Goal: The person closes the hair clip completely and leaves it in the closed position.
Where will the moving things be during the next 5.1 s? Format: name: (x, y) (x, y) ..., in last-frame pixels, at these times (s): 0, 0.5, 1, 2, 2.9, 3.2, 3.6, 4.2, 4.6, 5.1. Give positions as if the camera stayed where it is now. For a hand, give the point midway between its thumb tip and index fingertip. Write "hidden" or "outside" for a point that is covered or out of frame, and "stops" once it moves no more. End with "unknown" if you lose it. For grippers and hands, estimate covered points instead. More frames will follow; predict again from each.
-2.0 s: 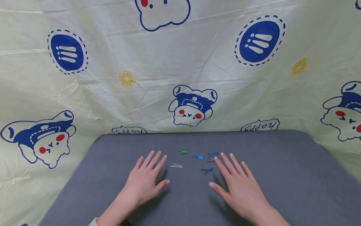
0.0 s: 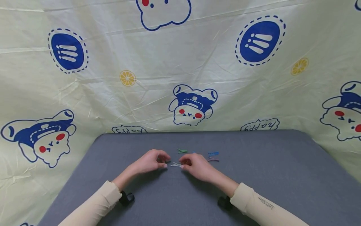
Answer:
white snap hair clip: (177, 165) (177, 165) (177, 165) (178, 163) (185, 160) (187, 160) (193, 161) (202, 167) (204, 172) (205, 174)
left hand: (175, 161) (175, 162) (175, 162) (174, 161) (180, 159) (184, 159) (188, 160) (193, 168) (196, 171) (198, 173)
right hand: (186, 163) (185, 164) (184, 164) (186, 161) (194, 159) (196, 159) (202, 160) (211, 165) (214, 170) (215, 171)

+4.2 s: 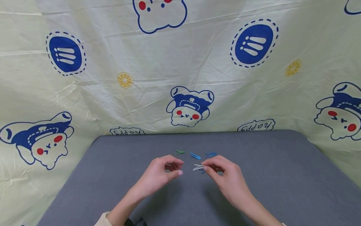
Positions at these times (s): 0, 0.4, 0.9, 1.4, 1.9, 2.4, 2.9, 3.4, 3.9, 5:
white snap hair clip: (199, 167) (201, 172) (202, 173) (200, 177) (198, 178) (198, 177) (199, 181) (199, 180) (198, 179) (191, 174)
left hand: (190, 168) (193, 171) (195, 173) (201, 177) (204, 179) (202, 177) (202, 180) (202, 178) (201, 178) (193, 175)
right hand: (208, 165) (211, 170) (212, 171) (210, 175) (208, 178) (208, 175) (209, 179) (208, 179) (208, 177) (200, 175)

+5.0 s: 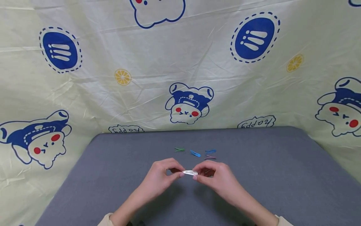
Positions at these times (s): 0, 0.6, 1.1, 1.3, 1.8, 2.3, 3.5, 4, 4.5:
white snap hair clip: (191, 173) (183, 175) (178, 178) (177, 179) (176, 182) stops
left hand: (192, 173) (183, 176) (179, 179) (178, 180) (178, 182) (178, 182) (174, 158) (174, 151) (175, 147)
right hand: (199, 173) (191, 176) (187, 178) (186, 179) (186, 182) (186, 183) (190, 163) (189, 150) (189, 146)

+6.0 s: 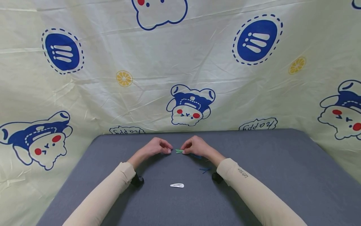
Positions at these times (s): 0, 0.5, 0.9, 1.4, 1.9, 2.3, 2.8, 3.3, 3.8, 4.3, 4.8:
green snap hair clip: (180, 151) (181, 148) (183, 147) (184, 147) (187, 147) (189, 149) (195, 151) (199, 159) (202, 170) (203, 174) (199, 179)
left hand: (178, 149) (178, 149) (178, 149) (178, 148) (180, 147) (184, 149) (187, 150) (190, 158) (193, 169) (196, 173) (203, 179)
right hand: (188, 150) (189, 147) (191, 146) (192, 146) (196, 147) (198, 149) (205, 151) (209, 158) (212, 169) (212, 174) (208, 178)

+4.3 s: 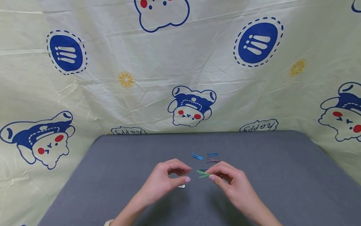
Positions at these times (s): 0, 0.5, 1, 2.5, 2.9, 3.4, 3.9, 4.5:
green snap hair clip: (204, 175) (200, 179) (199, 182) (200, 177) (200, 178) (199, 180) (198, 180) (197, 182)
left hand: (198, 173) (204, 179) (203, 182) (203, 178) (203, 179) (201, 179) (199, 180) (198, 183)
right hand: (213, 174) (209, 178) (208, 179) (212, 177) (209, 177) (207, 180) (206, 182) (206, 183)

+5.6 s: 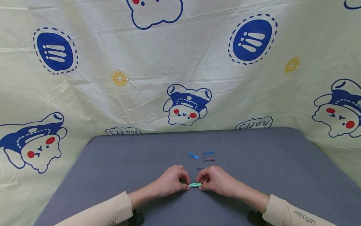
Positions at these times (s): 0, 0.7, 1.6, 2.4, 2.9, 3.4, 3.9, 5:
bright blue snap hair clip: (193, 156) (193, 156) (193, 156) (193, 156) (193, 155) (193, 156) (193, 156) (194, 148)
left hand: (196, 186) (195, 183) (191, 157) (192, 155) stops
right hand: (204, 185) (206, 182) (206, 159) (202, 152) (202, 155) (201, 156) (202, 155) (202, 148)

